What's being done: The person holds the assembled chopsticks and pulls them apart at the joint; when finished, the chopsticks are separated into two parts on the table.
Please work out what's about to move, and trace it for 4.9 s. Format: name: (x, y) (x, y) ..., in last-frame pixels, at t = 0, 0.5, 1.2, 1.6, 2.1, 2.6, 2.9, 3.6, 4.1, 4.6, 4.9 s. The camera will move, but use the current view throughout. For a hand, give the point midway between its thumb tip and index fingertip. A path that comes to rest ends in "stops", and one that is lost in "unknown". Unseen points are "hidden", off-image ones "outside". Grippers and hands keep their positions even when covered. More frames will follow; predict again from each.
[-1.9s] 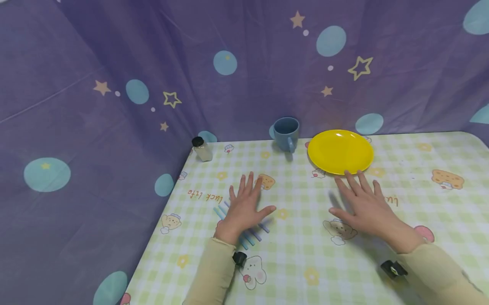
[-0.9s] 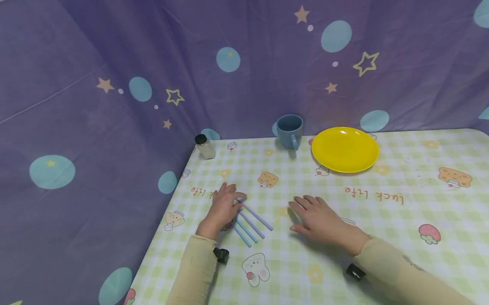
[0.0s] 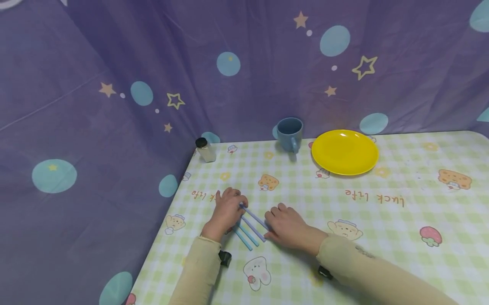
purple chopstick tip half: (248, 211) (250, 212) (255, 210) (268, 209) (284, 213) (300, 216) (306, 216) (308, 216) (308, 212) (300, 199) (306, 195)
purple chopstick handle half: (264, 224) (265, 222) (275, 216) (290, 210) (310, 212) (321, 215) (325, 217) (329, 217) (335, 213) (336, 213) (328, 224)
left hand: (241, 210) (241, 210) (247, 210) (257, 210) (276, 214) (296, 217) (306, 217) (312, 217) (309, 212) (300, 198) (301, 193)
right hand: (262, 230) (266, 224) (278, 219) (294, 213) (313, 214) (320, 217) (314, 218) (317, 218) (319, 214) (327, 216) (324, 224)

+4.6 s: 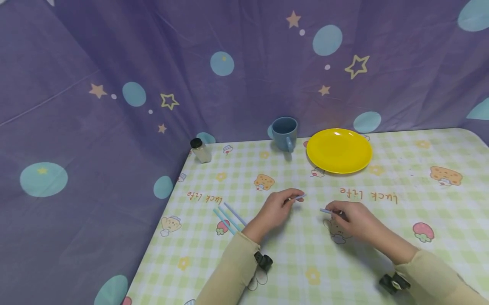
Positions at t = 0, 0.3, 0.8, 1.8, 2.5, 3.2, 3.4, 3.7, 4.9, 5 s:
purple chopstick tip half: (295, 198) (301, 194) (310, 194) stops
purple chopstick handle half: (330, 212) (323, 223) (322, 233) (320, 237) (326, 239) stops
purple chopstick tip half: (231, 210) (231, 210) (231, 210) (231, 210) (231, 210) (231, 210) (231, 210) (237, 217) (241, 218) (243, 219)
purple chopstick handle half: (244, 225) (244, 225) (244, 225) (244, 225) (244, 225) (244, 225) (244, 225) (254, 235) (260, 232) (262, 232)
left hand: (295, 197) (297, 192) (303, 193) (301, 195) (267, 200) (236, 207) (230, 209) (230, 213) stops
right hand: (322, 214) (319, 223) (321, 234) (319, 237) (308, 229) (276, 233) (267, 236) (257, 239) (260, 233) (262, 231)

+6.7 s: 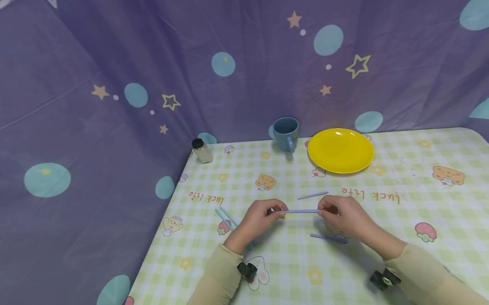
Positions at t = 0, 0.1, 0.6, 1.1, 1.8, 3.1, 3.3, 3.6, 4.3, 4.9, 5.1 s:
purple chopstick tip half: (287, 212) (290, 212) (306, 214) (308, 213) (307, 211) (297, 199) (300, 198) (307, 197) (316, 196) stops
purple chopstick handle half: (311, 211) (312, 212) (324, 214) (327, 213) (330, 211) (331, 211) (327, 215) (323, 222) (321, 230) stops
left hand: (282, 212) (286, 213) (307, 214) (312, 212) (311, 211) (297, 198) (297, 198) (301, 197) (308, 199) stops
right hand: (313, 213) (315, 214) (314, 216) (315, 214) (315, 213) (326, 213) (324, 220) (323, 226) (321, 233) stops

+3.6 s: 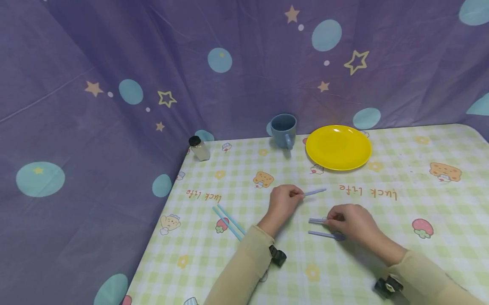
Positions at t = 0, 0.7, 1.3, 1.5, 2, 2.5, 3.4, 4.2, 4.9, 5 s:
purple chopstick tip half: (305, 195) (314, 193) stops
purple chopstick handle half: (322, 220) (319, 228) (320, 228) (320, 229) stops
left hand: (299, 195) (306, 196) (305, 194) (305, 194) (304, 193) (298, 192) (261, 197) (232, 208) (223, 215) (224, 216)
right hand: (321, 224) (319, 230) (320, 230) (319, 230) (319, 229) (317, 228) (301, 222) (270, 232) (248, 241) (247, 242)

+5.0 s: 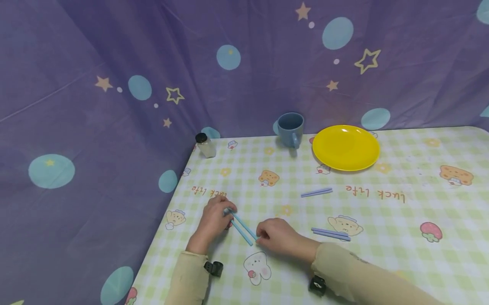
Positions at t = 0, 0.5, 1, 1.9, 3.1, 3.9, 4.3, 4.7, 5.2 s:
light blue chopstick tip half: (233, 214) (235, 215) (238, 215) (258, 213) (310, 214) (312, 215) (312, 215) (309, 214) (305, 206)
light blue chopstick handle half: (249, 231) (250, 232) (254, 230) (282, 217) (330, 214) (332, 216) (332, 215) (336, 214) (343, 213)
left hand: (229, 213) (231, 215) (232, 213) (252, 214) (308, 214) (314, 216) (314, 214) (311, 213) (303, 205)
right hand: (252, 240) (252, 240) (258, 236) (287, 219) (320, 215) (319, 217) (319, 216) (322, 214) (333, 214)

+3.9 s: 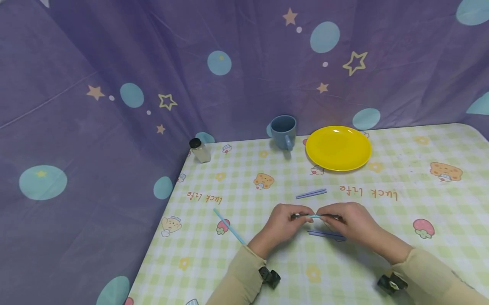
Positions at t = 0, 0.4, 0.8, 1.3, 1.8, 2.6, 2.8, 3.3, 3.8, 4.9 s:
light blue chopstick tip half: (305, 216) (305, 215) (302, 214) (298, 207) (300, 198) (312, 198) (315, 197) (315, 195) (315, 196) (311, 197)
light blue chopstick handle half: (325, 216) (325, 215) (329, 215) (336, 213) (325, 217) (319, 226) (319, 227) stops
left hand: (308, 217) (308, 215) (306, 214) (297, 207) (295, 198) (303, 199) (305, 198) (304, 198) (302, 196) (264, 207)
right hand: (313, 217) (313, 216) (316, 215) (327, 214) (324, 220) (321, 229) (321, 229) (322, 229) (321, 228) (293, 222)

